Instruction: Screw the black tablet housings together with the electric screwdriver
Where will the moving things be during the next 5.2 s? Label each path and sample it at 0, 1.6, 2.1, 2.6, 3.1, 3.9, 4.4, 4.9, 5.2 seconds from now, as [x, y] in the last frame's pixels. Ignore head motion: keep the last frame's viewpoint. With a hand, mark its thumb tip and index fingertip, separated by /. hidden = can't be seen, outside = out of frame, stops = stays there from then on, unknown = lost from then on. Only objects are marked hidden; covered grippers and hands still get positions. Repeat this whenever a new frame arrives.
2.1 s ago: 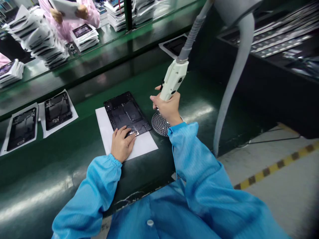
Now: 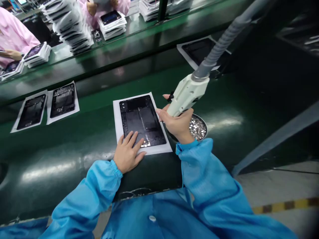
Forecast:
white electric screwdriver: [188, 94] [180, 97] [175, 96] [211, 84] [215, 76] [202, 78] [213, 82] [216, 78] [238, 64]
black tablet housing on white sheet: [142, 121] [101, 82] stops
black tablet housing on white sheet: [63, 101] [50, 99] [70, 98] [157, 111] [154, 116] [151, 112] stops
left hand: [145, 152]/[144, 139] [56, 115]/[60, 114] [73, 110]/[75, 107] [154, 137]/[156, 135] [150, 139]/[153, 138] [151, 139]/[155, 138] [179, 125]/[175, 120] [184, 122]/[181, 120] [187, 139]/[194, 111]
right hand: [156, 109]/[162, 102] [158, 107]/[161, 95] [161, 109]/[162, 99] [179, 97]/[185, 98] [185, 89]/[188, 85] [178, 91]/[181, 88] [183, 98]/[184, 90] [193, 96]/[193, 89] [223, 85]/[219, 82]

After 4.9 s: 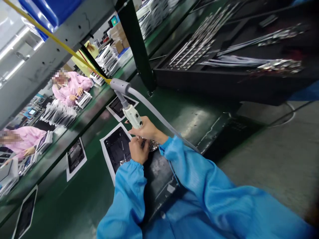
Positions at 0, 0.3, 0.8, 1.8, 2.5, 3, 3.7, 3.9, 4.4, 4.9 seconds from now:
white electric screwdriver: [133, 116] [136, 106] [139, 104] [147, 104] [149, 104] [155, 102] [140, 120] [140, 119] [139, 121] [143, 118]
round metal screw tray: [150, 143] [154, 139] [151, 128] [148, 125] [158, 141] [159, 144] stops
left hand: [148, 140]/[148, 139] [160, 150]/[150, 129] [159, 140]/[147, 123] [156, 130]/[143, 119] [146, 144]/[146, 139] [130, 169]/[132, 167] [137, 175]/[140, 175] [134, 171]/[137, 170] [132, 164]/[132, 164] [137, 168]/[139, 170]
right hand: [128, 131]/[128, 125] [137, 119]/[138, 115] [141, 114]/[139, 109] [145, 113]/[147, 109] [144, 114]/[150, 111] [145, 113]/[148, 112] [131, 132]/[133, 128] [132, 132]/[134, 128] [131, 133]/[133, 129] [134, 131]/[134, 128]

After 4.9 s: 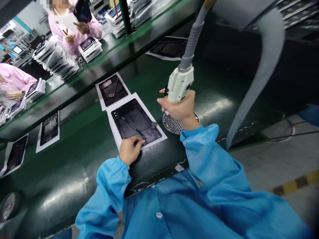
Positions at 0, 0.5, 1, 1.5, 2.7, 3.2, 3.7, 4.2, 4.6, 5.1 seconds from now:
white electric screwdriver: [179, 84] [184, 82] [186, 82] [154, 102] hidden hidden [190, 77] [181, 83] [175, 87] [171, 87]
left hand: [143, 140]/[143, 142] [145, 140]/[143, 142] [146, 142]/[143, 143] [142, 135]/[143, 132] unknown
right hand: [158, 98]/[159, 94] [157, 99]/[162, 95] [158, 99]/[163, 95] [135, 116]/[137, 112] unknown

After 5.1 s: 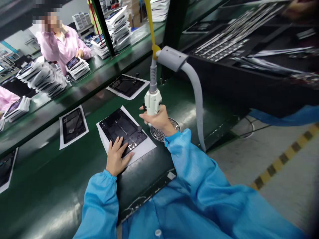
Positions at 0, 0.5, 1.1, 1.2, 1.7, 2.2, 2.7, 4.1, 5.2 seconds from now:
white electric screwdriver: [153, 103] [145, 114] [133, 128] [134, 128] [133, 130] [142, 119] [147, 116] [128, 122] [159, 101]
black tablet housing on white sheet: [123, 131] [123, 131] [123, 131] [123, 131] [123, 131] [121, 138] [115, 141] [63, 131] [63, 131]
black tablet housing on white sheet: [73, 126] [73, 126] [73, 126] [73, 126] [73, 126] [73, 126] [73, 126] [49, 140] [123, 138]
left hand: [132, 153]/[128, 144] [133, 152]/[132, 145] [135, 152]/[135, 146] [135, 152]/[135, 146] [135, 152]/[135, 146] [115, 153]/[115, 150] [105, 155]/[103, 162] [54, 152]/[57, 148] [136, 158]/[136, 157]
right hand: [139, 115]/[140, 112] [126, 128]/[128, 122] [119, 142]/[119, 134] [119, 143]/[119, 133] [118, 144]/[119, 136] [125, 133]/[126, 127] [129, 129]/[130, 124] [122, 130]/[125, 131] [139, 115]/[145, 111]

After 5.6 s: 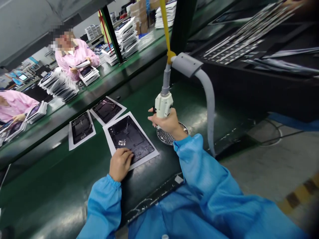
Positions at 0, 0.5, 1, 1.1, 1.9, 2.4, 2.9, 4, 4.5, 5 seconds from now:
white electric screwdriver: [163, 106] [158, 107] [156, 108] [156, 108] [163, 107] [166, 105] [165, 107] [139, 128] [172, 103] [166, 103]
left hand: [132, 153]/[133, 151] [122, 142]/[121, 142] [128, 134]/[127, 135] [129, 138]/[126, 141] [139, 155]/[139, 155] [140, 155]/[138, 157] [141, 161]/[142, 158] [139, 153]/[141, 150] [137, 153]/[139, 149] [135, 153]/[138, 149]
right hand: [148, 117]/[150, 113] [145, 119]/[147, 116] [145, 119]/[147, 116] [145, 119]/[146, 116] [147, 120]/[149, 116] [147, 119]/[149, 116] [141, 123]/[146, 118] [127, 140]/[127, 134] [152, 118]/[155, 113] [151, 115]/[152, 111]

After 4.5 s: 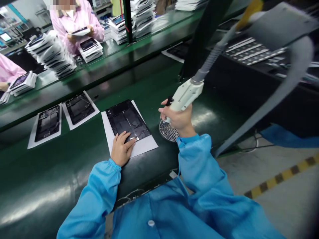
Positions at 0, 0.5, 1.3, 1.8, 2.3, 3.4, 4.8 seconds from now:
white electric screwdriver: [185, 95] [178, 94] [173, 95] [143, 114] [140, 123] [157, 111] [133, 115]
black tablet housing on white sheet: [128, 122] [128, 122] [128, 122] [128, 122] [128, 122] [126, 131] [98, 95]
black tablet housing on white sheet: [80, 109] [80, 109] [80, 109] [80, 109] [80, 109] [80, 109] [49, 119]
left hand: [133, 144]/[136, 140] [131, 143]/[135, 139] [131, 144]/[132, 140] [131, 145]/[132, 140] [133, 147]/[135, 141] [112, 143]/[109, 150] [55, 133]/[57, 130]
right hand: [158, 109]/[163, 105] [157, 106]/[159, 102] [156, 106]/[157, 103] [127, 126]/[127, 121] [123, 134]/[124, 129] [136, 120]/[139, 117] [129, 121]/[134, 123]

